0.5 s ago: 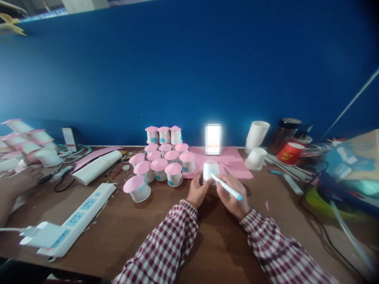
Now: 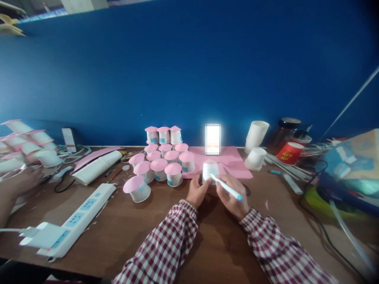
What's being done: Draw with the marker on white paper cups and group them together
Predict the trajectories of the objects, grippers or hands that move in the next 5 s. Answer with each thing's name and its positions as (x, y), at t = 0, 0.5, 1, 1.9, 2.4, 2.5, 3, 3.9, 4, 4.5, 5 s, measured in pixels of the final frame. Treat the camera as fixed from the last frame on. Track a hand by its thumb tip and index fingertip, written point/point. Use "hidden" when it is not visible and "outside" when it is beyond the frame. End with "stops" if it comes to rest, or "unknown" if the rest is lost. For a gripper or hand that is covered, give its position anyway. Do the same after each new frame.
white marker with blue end: (227, 187) (228, 186) (229, 186) (229, 187) (230, 187) (229, 188) (229, 188) (230, 187) (236, 183) stops
white paper cup with pink top: (211, 171) (210, 171) (211, 171) (210, 170) (209, 170) (210, 170) (210, 170) (211, 171) (211, 171) (178, 186) (159, 186)
left hand: (212, 177)/(210, 172) (210, 176)/(208, 171) (210, 177)/(209, 171) (209, 176)/(208, 170) (209, 176)/(208, 170) (208, 176)/(207, 170) (209, 176)/(207, 171) (209, 176)/(208, 171) (209, 176)/(208, 170) (182, 197)/(173, 184) (162, 205)/(154, 196)
right hand: (219, 183)/(216, 178) (220, 182)/(217, 178) (221, 182)/(218, 177) (221, 182)/(218, 178) (221, 183)/(220, 178) (220, 183)/(218, 179) (220, 183)/(217, 179) (221, 182)/(218, 179) (225, 179)/(223, 175) (228, 177)/(225, 171) (227, 178)/(224, 171)

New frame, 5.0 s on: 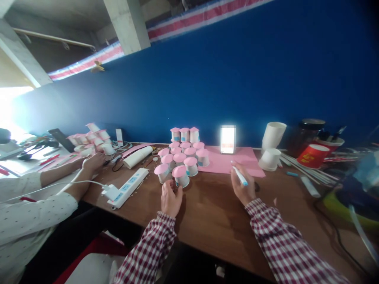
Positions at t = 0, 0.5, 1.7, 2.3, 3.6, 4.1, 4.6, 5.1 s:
white marker with blue end: (240, 176) (238, 176) (232, 175) (230, 173) (225, 167) (224, 170) stops
left hand: (180, 187)/(175, 179) (189, 195)/(191, 189) (222, 170)/(227, 174) (219, 167)/(224, 176) (192, 144)/(193, 142) (180, 144)/(171, 142) (175, 140)/(168, 143) unknown
right hand: (233, 170)/(231, 164) (231, 170)/(229, 165) (231, 175)/(227, 162) (232, 176)/(229, 162) (226, 175)/(225, 162) stops

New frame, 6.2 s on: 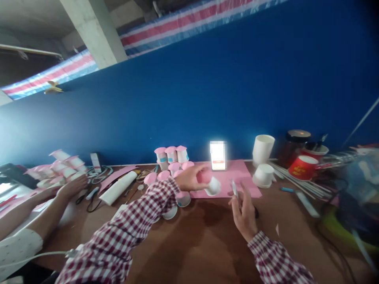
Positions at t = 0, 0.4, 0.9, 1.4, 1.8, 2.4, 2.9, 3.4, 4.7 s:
white marker with blue end: (235, 190) (232, 189) (235, 196) (234, 195) (233, 194) (231, 193) (231, 194) stops
white paper cup with pink top: (170, 211) (170, 211) (168, 205) (169, 211) (154, 163) (158, 166) (161, 170) (161, 170) hidden
white paper cup with pink top: (208, 181) (220, 191) stops
white paper cup with pink top: (150, 211) (150, 211) (150, 211) (150, 211) (150, 211) (150, 211) (150, 211) (145, 212) (161, 160)
left hand: (207, 186)/(210, 167) (204, 188)/(206, 170) (172, 205)/(168, 190) (168, 210)/(170, 191) (155, 163)/(152, 153) (169, 166)/(161, 160) (153, 201)/(133, 183) (153, 213)/(129, 204) (168, 163)/(153, 155)
right hand: (235, 196)/(241, 182) (233, 196)/(236, 182) (233, 201)/(238, 187) (232, 201)/(236, 187) (231, 201)/(234, 186) (230, 200)/(233, 186) (230, 201)/(233, 186) (230, 201)/(232, 186) (227, 201)/(227, 187)

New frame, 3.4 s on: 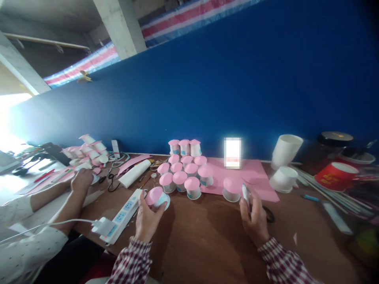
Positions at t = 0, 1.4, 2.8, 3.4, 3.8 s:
white marker with blue end: (245, 194) (242, 195) (255, 189) stops
white paper cup with pink top: (158, 198) (175, 152) stops
left hand: (164, 201)/(143, 189) (181, 155)/(166, 145) (228, 208)/(221, 191) (229, 191)/(227, 185) (221, 186)/(226, 182)
right hand: (243, 200)/(247, 185) (240, 200)/(241, 186) (254, 196)/(249, 192) (260, 197)/(251, 195) (258, 197)/(251, 192)

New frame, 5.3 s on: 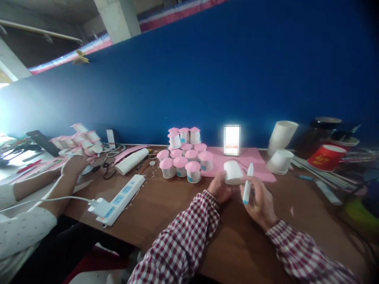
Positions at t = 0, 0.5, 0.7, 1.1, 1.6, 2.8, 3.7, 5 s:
white marker with blue end: (248, 184) (270, 182) (263, 183) (263, 183) (261, 184) (261, 182) stops
right hand: (242, 187)/(243, 178) (262, 182)/(255, 183) (259, 182)/(251, 188) (258, 183)/(251, 189) (256, 183)/(250, 190) (257, 183)/(252, 183) (258, 182)/(253, 182) (260, 181)/(253, 181)

